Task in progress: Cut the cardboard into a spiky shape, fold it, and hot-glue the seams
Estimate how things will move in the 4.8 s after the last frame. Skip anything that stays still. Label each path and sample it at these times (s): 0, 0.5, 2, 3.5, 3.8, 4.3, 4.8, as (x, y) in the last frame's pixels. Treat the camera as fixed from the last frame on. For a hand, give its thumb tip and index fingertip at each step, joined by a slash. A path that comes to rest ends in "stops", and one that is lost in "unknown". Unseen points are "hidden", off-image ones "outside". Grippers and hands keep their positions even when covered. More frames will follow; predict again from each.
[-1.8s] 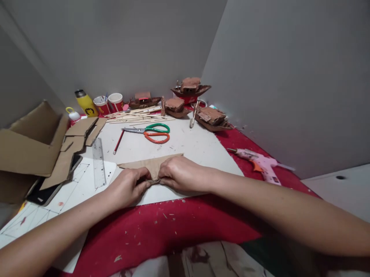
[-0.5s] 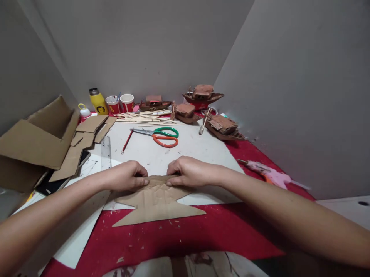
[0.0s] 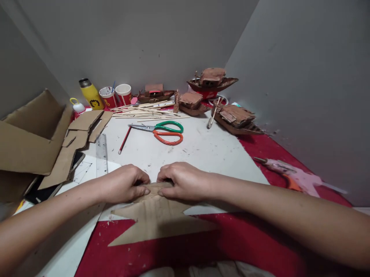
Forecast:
spiky brown cardboard cutout: (160, 215) (156, 217) (154, 216) (156, 220) (149, 182) (152, 169) (162, 177)
left hand: (146, 191)/(140, 197) (150, 192)/(145, 200) (136, 195)/(138, 197) (145, 198)/(143, 207) (114, 145)/(114, 128) (148, 152)/(151, 143) (165, 165)/(169, 157)
right hand: (162, 193)/(160, 189) (159, 191)/(162, 196) (162, 194)/(164, 195) (167, 202)/(167, 212) (166, 172)/(174, 178) (165, 158)/(156, 157) (166, 154)/(166, 158)

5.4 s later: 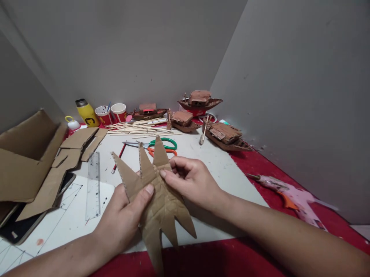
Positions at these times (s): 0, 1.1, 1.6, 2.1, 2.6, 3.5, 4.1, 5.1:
spiky brown cardboard cutout: (157, 199) (155, 203) (151, 195) (148, 193) (161, 212) (158, 227) (158, 228) (142, 231)
left hand: (158, 184)/(161, 175) (158, 187)/(164, 182) (152, 176)/(156, 171) (150, 176)/(152, 174) unknown
right hand: (161, 172)/(164, 179) (159, 193)/(159, 195) (161, 186)/(165, 189) (158, 187)/(160, 193) (176, 194)/(186, 198) (171, 205)/(172, 211) (174, 208)/(176, 218) (144, 207)/(147, 208)

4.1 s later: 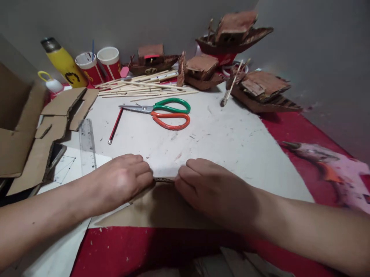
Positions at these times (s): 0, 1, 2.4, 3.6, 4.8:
spiky brown cardboard cutout: (163, 202) (145, 205) (142, 212) (155, 191) (159, 196)
left hand: (150, 180)/(147, 189) (124, 186)/(122, 189) (124, 189)/(125, 195) (122, 224)/(144, 209) (140, 232)/(152, 215)
right hand: (182, 181)/(183, 191) (146, 181)/(150, 181) (142, 188)/(145, 191) (171, 172)/(176, 182) (180, 217)/(173, 195)

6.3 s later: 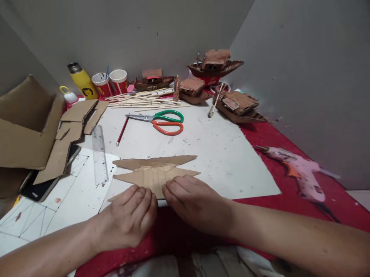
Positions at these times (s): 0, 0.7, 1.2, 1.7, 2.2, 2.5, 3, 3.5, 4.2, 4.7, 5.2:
spiky brown cardboard cutout: (156, 178) (153, 172) (151, 171) (152, 170) (152, 170) (158, 170) (159, 166) (160, 164) (156, 167) (158, 170) (149, 170)
left hand: (148, 211)/(156, 199) (154, 198)/(157, 198) (138, 195)/(144, 191) (144, 197)/(149, 192) (142, 185)/(144, 190) (147, 190)/(153, 189) (152, 185)/(159, 186) (151, 179)/(157, 180) (155, 182)/(157, 188) (155, 180)/(152, 187) (139, 185)/(141, 186)
right hand: (170, 196)/(169, 199) (169, 189)/(170, 194) (167, 190)/(165, 192) (164, 191)/(161, 193) (168, 186)/(169, 186) (180, 183)/(177, 184) (180, 177)/(177, 181) (170, 180)/(168, 177) (163, 182)/(165, 185) (163, 181)/(165, 185) (164, 182)/(161, 181)

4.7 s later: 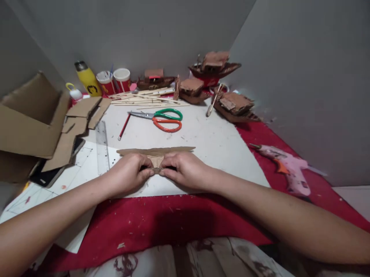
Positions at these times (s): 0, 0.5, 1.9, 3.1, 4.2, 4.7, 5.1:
spiky brown cardboard cutout: (156, 161) (148, 160) (161, 150) (186, 175) (191, 160) (195, 151) (196, 157)
left hand: (153, 170)/(150, 176) (138, 174)/(140, 175) (154, 136)/(156, 126) (173, 140)/(205, 169) (189, 157)/(192, 181) (198, 172)/(191, 159) (205, 189)/(193, 152)
right hand: (160, 171)/(162, 174) (161, 172)/(158, 171) (158, 164)/(158, 164) (195, 115)/(184, 124) (201, 110)/(192, 117) (233, 113)/(215, 106) (219, 98)/(208, 106)

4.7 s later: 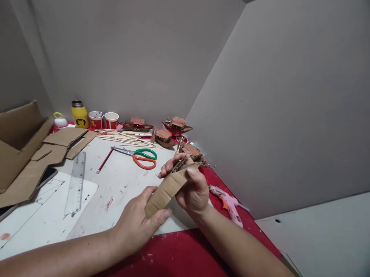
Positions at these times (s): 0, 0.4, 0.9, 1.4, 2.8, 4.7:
spiky brown cardboard cutout: (168, 190) (168, 196) (162, 184) (155, 195) (136, 212) (140, 207)
left hand: (170, 209)/(164, 197) (175, 225)/(167, 191) (166, 199)/(163, 183) (150, 173)/(153, 163) (139, 190)/(141, 195) (142, 183)/(142, 190)
right hand: (186, 168)/(178, 161) (181, 154)/(175, 158) (161, 165)/(160, 154) (154, 176)/(151, 163) (150, 180)/(147, 169) (156, 179)/(155, 178)

